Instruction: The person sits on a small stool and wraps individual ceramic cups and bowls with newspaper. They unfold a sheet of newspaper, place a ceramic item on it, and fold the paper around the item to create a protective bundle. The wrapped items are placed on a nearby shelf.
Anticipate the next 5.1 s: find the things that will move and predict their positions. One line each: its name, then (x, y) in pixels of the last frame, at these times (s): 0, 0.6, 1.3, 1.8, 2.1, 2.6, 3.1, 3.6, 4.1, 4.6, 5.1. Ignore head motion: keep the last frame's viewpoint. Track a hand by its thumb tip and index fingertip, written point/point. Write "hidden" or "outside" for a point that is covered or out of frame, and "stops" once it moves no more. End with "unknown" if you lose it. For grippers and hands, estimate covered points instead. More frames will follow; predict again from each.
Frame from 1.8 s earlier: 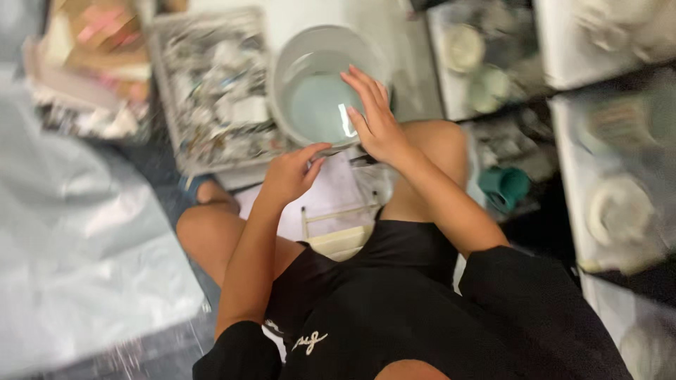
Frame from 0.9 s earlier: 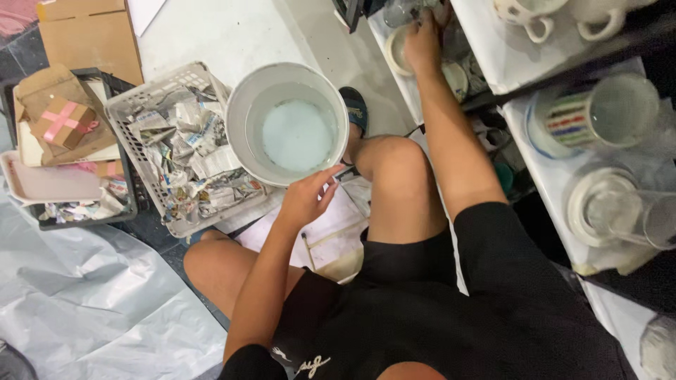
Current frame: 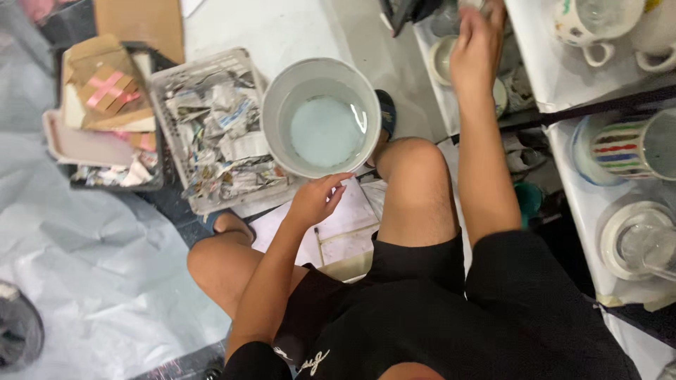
blue and white ceramic cup: hidden hidden hidden (269, 209) (276, 200) (287, 191) (339, 135) (442, 73) (447, 68) (415, 87) (415, 87)
newspaper sheet with light blue panel: (475, 6) (248, 201) (264, 200) (288, 198) (290, 172) (279, 173) (292, 153) (288, 158) (292, 160) (250, 157) (270, 186)
left hand: (344, 189)/(350, 173) (234, 216)/(257, 184) (229, 208)/(262, 188) (254, 201)/(282, 185) (253, 197)/(280, 181) (259, 189)/(275, 171) (276, 179)/(277, 165) (270, 180)/(276, 165) (278, 179)/(281, 165) (279, 192)/(272, 182) (260, 194)/(248, 180)
right hand: (466, 25)/(461, 14) (274, 221)/(258, 215) (281, 210)/(283, 199) (294, 181)/(284, 164) (300, 167)/(288, 159) (301, 209)/(288, 206) (363, 150)/(365, 144) (430, 84)/(435, 83) (432, 78)/(442, 72) (311, 149)/(304, 129) (281, 171)/(278, 168)

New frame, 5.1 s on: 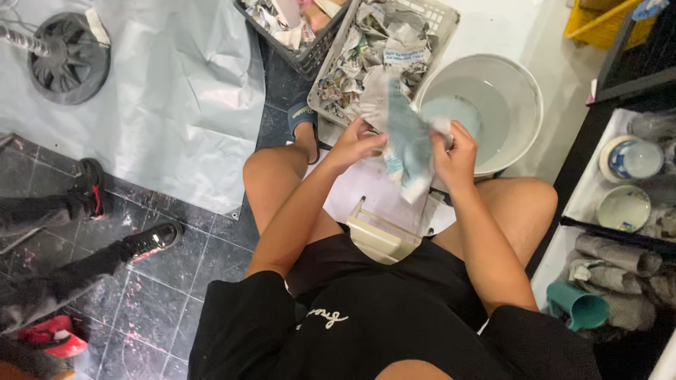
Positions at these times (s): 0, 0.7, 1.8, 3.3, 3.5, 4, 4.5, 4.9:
newspaper sheet with light blue panel: (399, 135) (431, 117) (403, 120) (391, 180) (384, 180) (385, 166) (380, 166) (377, 172)
left hand: (380, 134)/(372, 114) (378, 133)/(378, 127) (366, 122)/(361, 125) (366, 166)/(370, 153) (394, 157)/(389, 149) (378, 146)/(374, 140) (368, 141)/(366, 136) (380, 146)/(379, 140)
right hand: (433, 131)/(432, 126) (463, 112)/(456, 121) (435, 122)/(432, 119) (421, 144)/(408, 129) (421, 153)/(408, 128) (402, 148)/(406, 127) (409, 143)/(414, 141) (394, 147)/(396, 139)

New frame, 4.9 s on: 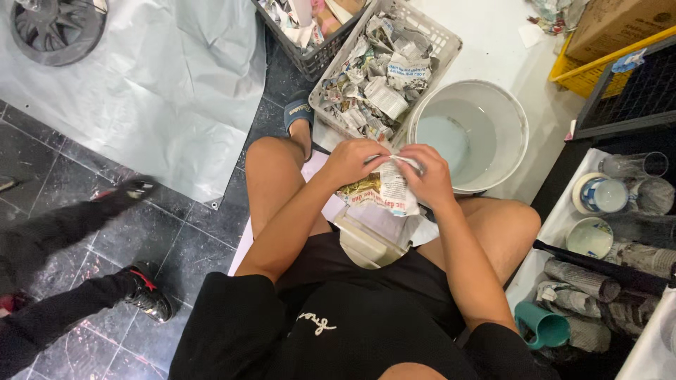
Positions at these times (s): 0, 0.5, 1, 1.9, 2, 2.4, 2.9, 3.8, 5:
newspaper sheet with light blue panel: (380, 185) (396, 181) (389, 193) (402, 172) (400, 179) (395, 161) (404, 143) (386, 170) (397, 162)
left hand: (386, 160)/(386, 154) (379, 161)/(376, 157) (395, 166)/(397, 150) (378, 162)/(379, 149) (388, 177)/(391, 160) (381, 151)/(384, 147) (375, 142)/(378, 140) (355, 155)/(370, 161) (370, 158)/(380, 161)
right hand: (400, 163)/(403, 155) (431, 150)/(430, 147) (406, 164)/(405, 156) (438, 142)/(440, 141) (419, 151)/(423, 148) (433, 142)/(436, 137) (423, 144)/(422, 139) (412, 161)/(417, 142) (433, 149)/(416, 138)

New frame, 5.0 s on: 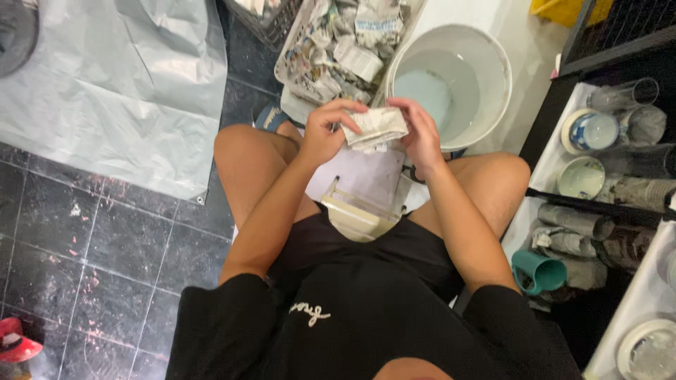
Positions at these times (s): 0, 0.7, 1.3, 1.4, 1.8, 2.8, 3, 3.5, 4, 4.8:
newspaper sheet with light blue panel: (375, 128) (369, 133) (394, 142) (398, 135) (393, 114) (385, 127) (382, 127) (414, 128) (427, 125) hidden
left hand: (346, 128)/(357, 129) (363, 124)/(365, 109) (397, 136)/(400, 126) (403, 129)/(405, 118) (386, 118)/(388, 102) (374, 123)/(379, 109) (374, 120)/(377, 112) (414, 126)/(418, 120) (417, 127)/(423, 115) (385, 129)/(399, 106)
right hand: (411, 107)/(392, 98) (384, 122)/(387, 110) (418, 128)/(417, 124) (422, 126)/(422, 122) (410, 122)/(413, 114) (390, 129)/(400, 123) (387, 132)/(389, 112) (436, 136)/(433, 121) (455, 134)/(446, 116) (395, 94)/(405, 58)

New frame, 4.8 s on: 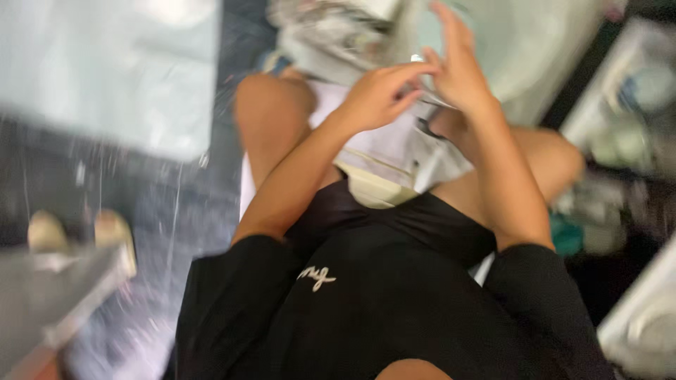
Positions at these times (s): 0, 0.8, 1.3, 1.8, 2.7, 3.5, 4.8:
tall newspaper-wrapped glass: hidden hidden hidden hidden (473, 81) (388, 52) (406, 64)
left hand: (416, 94)/(434, 67) (620, 143)/(650, 141) unknown
right hand: (427, 51)/(441, 6) outside (636, 183)/(673, 192) (639, 180)/(675, 186) (432, 121)/(482, 62) (454, 74)/(458, 27) (471, 101)/(470, 65)

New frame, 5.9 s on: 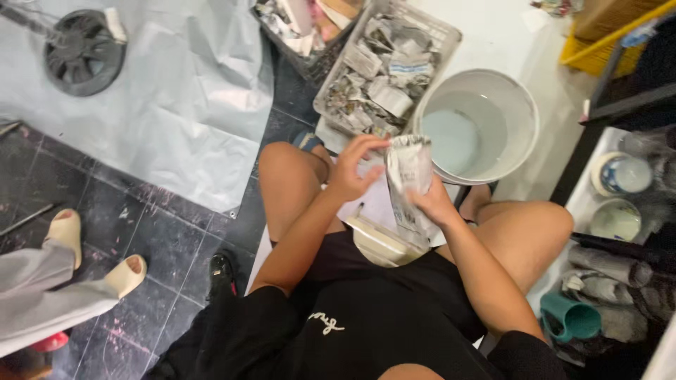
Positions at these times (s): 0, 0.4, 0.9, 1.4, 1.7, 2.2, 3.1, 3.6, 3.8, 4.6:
tall newspaper-wrapped glass: (410, 188) (408, 174) (406, 172) (399, 186) (401, 184) (402, 188) (436, 168) (431, 160) (419, 141) (383, 147)
left hand: (382, 167)/(386, 143) (377, 182)/(380, 154) (377, 181)/(369, 178) (390, 194)/(383, 190) (389, 194)/(379, 193) (389, 192)/(371, 180) (371, 150)/(366, 131) (401, 176)/(406, 158) (412, 192)/(407, 152) (374, 174)/(385, 159)
right hand: (401, 192)/(406, 162) (397, 196)/(421, 154) (396, 198)/(415, 155) (406, 208)/(405, 165) (406, 209)/(405, 166) (405, 217)/(412, 169) (457, 177)/(437, 159) (444, 166)/(438, 155) (431, 173)/(425, 156) (424, 158)/(404, 147)

